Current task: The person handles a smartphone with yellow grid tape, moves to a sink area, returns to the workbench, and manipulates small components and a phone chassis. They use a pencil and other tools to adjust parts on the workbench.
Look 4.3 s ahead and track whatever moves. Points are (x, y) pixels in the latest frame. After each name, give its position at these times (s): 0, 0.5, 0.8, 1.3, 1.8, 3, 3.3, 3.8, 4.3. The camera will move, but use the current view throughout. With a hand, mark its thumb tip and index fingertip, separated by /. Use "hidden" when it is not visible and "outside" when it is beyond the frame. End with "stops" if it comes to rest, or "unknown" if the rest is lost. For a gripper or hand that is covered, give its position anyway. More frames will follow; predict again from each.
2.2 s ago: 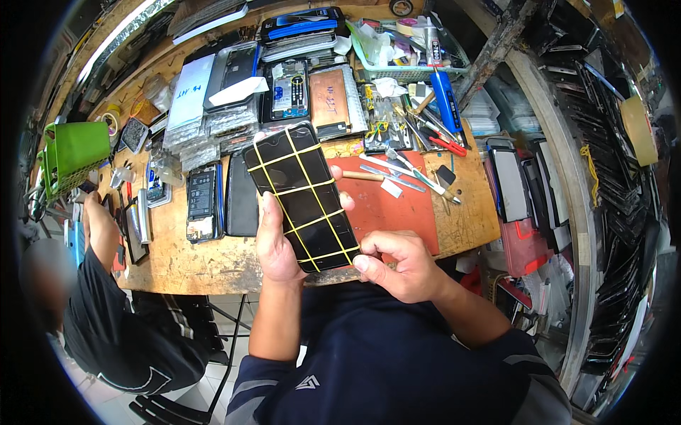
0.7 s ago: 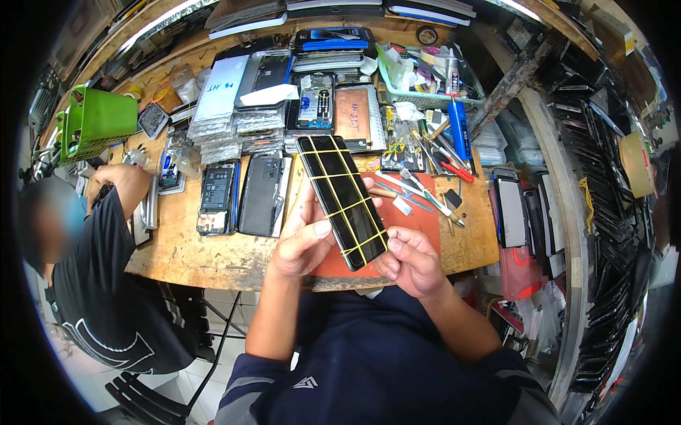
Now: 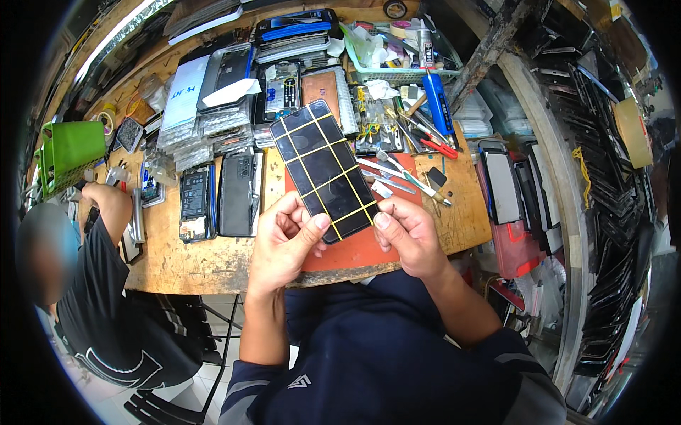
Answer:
smartphone wrapped in yellow bands: (323, 172) (320, 173) (343, 221) (332, 210) (332, 211) (328, 214) (275, 189) (320, 223) (327, 210)
yellow rubber band: hidden hidden hidden (347, 149) hidden (349, 203) (327, 190) (339, 182) hidden
left hand: (328, 215)/(322, 209) (329, 218)/(323, 193) (331, 228)/(335, 208) (318, 210)/(314, 208) (318, 213)/(312, 213) (315, 215)/(307, 211) (254, 169)/(255, 169) (313, 206)/(313, 200) (320, 195)/(318, 190)
right hand: (379, 218)/(375, 228) (363, 225)/(370, 234) (373, 247)/(386, 244) (356, 143)/(355, 139) (355, 147)/(356, 145) (345, 201)/(342, 208) (363, 200)/(347, 173) (350, 178)/(341, 167) (365, 208)/(348, 175)

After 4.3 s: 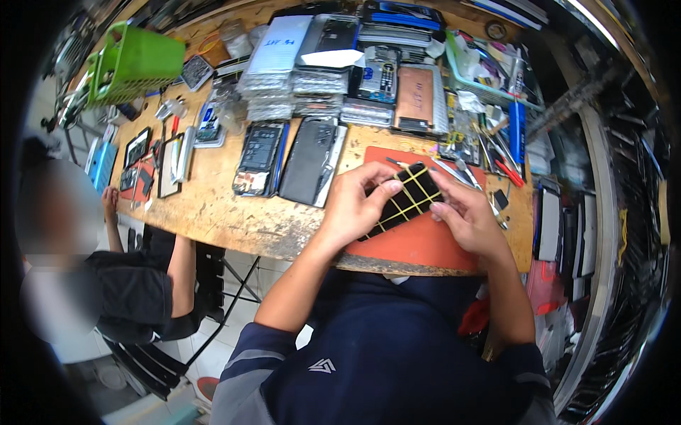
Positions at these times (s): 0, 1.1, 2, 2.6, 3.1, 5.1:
smartphone wrapped in yellow bands: (400, 201) (434, 201) (335, 169) (315, 165) (315, 165) (341, 222)
copper-backed screen panel: (415, 98) (415, 98) (415, 98) (416, 98) (444, 89) (415, 101)
left hand: (397, 185)/(395, 179) (349, 226)/(349, 207) (289, 221)/(284, 205) (291, 217)/(286, 204) (287, 216)/(283, 206) (345, 276)/(345, 258)
right hand: (435, 209)/(429, 174) (451, 209)/(445, 197) (348, 178)/(352, 169) (414, 111)/(444, 96) (445, 88)/(442, 97) (366, 265)/(359, 232)

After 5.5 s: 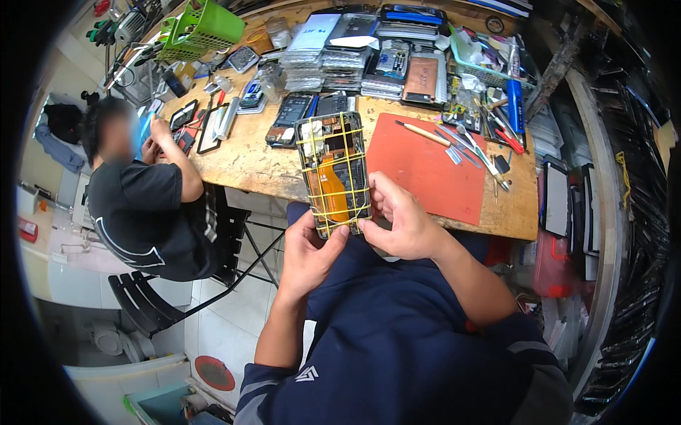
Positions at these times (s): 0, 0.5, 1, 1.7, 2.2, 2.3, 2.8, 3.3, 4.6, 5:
smartphone wrapped in yellow bands: (334, 174) (313, 181) (272, 214) (156, 161) (66, 243) (61, 275) hidden hidden (106, 402) hidden
left hand: (347, 227)/(346, 211) (316, 220)/(314, 199) (255, 218)/(258, 210) (155, 173)/(159, 167) (69, 246)/(72, 242) (64, 275)/(67, 271) unknown
right hand: (359, 225)/(357, 197) (348, 227)/(337, 199) (315, 245)/(298, 219) (170, 155)/(173, 151) (76, 236)/(77, 228) (68, 265)/(67, 261) unknown

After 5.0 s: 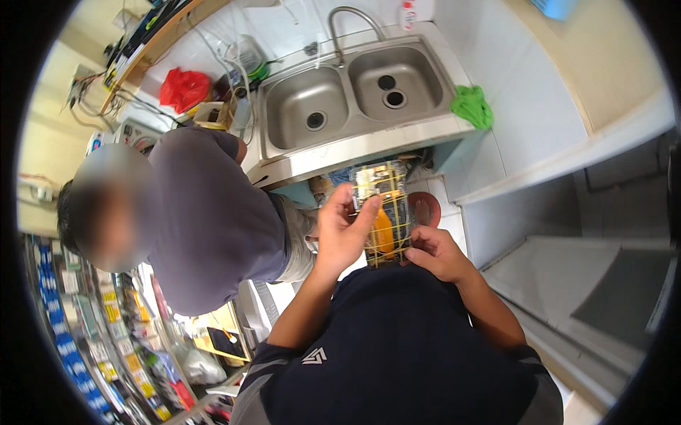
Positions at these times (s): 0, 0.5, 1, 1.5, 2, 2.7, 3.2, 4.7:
smartphone wrapped in yellow bands: (383, 212) (317, 171) (283, 194) (290, 193) (296, 172) (295, 176) (294, 178) (292, 183)
dark phone with thin bands: hidden hidden hidden hidden (203, 154) (205, 144) (198, 132) (198, 132)
left hand: (376, 200)/(374, 192) (298, 160)/(296, 165) (287, 203)/(279, 196) (306, 203)/(302, 199) (301, 179)/(299, 180) (302, 182)/(301, 186) stops
right hand: (405, 255)/(406, 250) (375, 188)/(367, 190) (333, 203)/(331, 200) (262, 148)/(263, 152) (233, 137)/(230, 133) (227, 158)/(224, 157) (246, 194)/(245, 194) (261, 202)/(255, 205)

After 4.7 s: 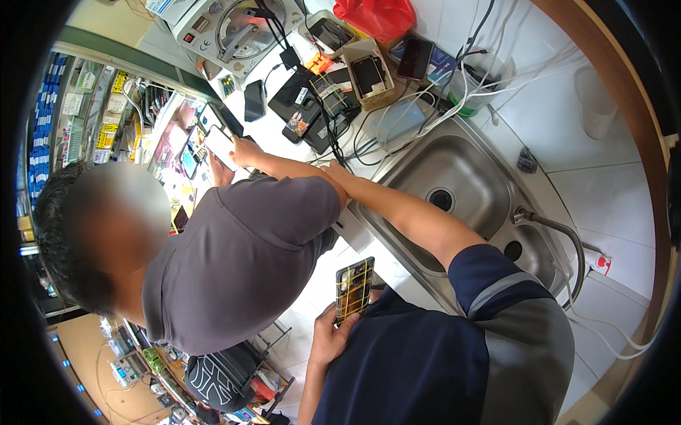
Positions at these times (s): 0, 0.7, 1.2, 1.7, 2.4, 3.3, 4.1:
smartphone wrapped in yellow bands: (354, 290) (339, 265) (330, 281) (346, 294) (250, 197) (285, 177) (316, 158)
black charging cable: hidden hidden hidden (307, 152) (365, 135) (347, 207) (352, 213)
left hand: (356, 314)/(354, 305) (338, 288)/(336, 277) (328, 300)/(327, 292) (342, 309)/(339, 301) (261, 206)/(266, 195) (313, 194)/(313, 183) (339, 194)/(333, 183)
right hand: (324, 193)/(319, 185) (321, 202)/(317, 193) (318, 199)/(316, 191) (316, 160)/(319, 161) (367, 108)/(361, 91) (350, 204)/(349, 213) (363, 178)/(350, 169)

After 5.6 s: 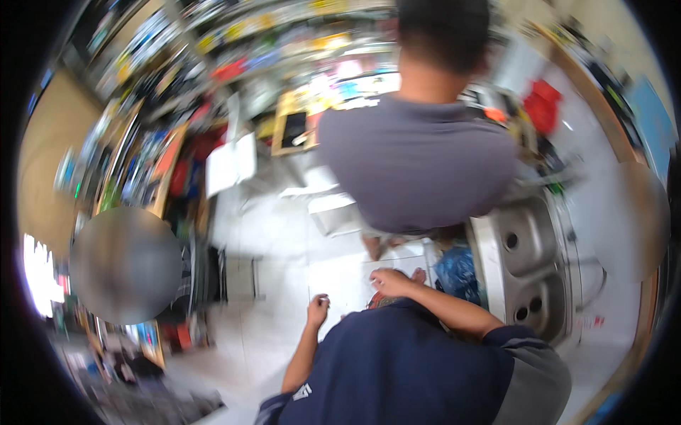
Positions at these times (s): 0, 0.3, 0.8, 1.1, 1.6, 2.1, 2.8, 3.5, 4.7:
left hand: (326, 302)/(327, 298) (286, 359)/(288, 360) (296, 349)/(302, 351) (250, 288)/(253, 291) (226, 214)/(229, 212) (220, 238)/(225, 240) (238, 241)/(242, 241) (212, 189)/(214, 190) (226, 189)/(230, 197)
right hand: (374, 283)/(373, 277) (372, 278)/(374, 274) (307, 251)/(308, 250) (262, 222)/(262, 222) (275, 182)/(280, 182) (239, 154)/(242, 154) (216, 140)/(220, 140) (198, 147)/(200, 148) (224, 168)/(226, 167)

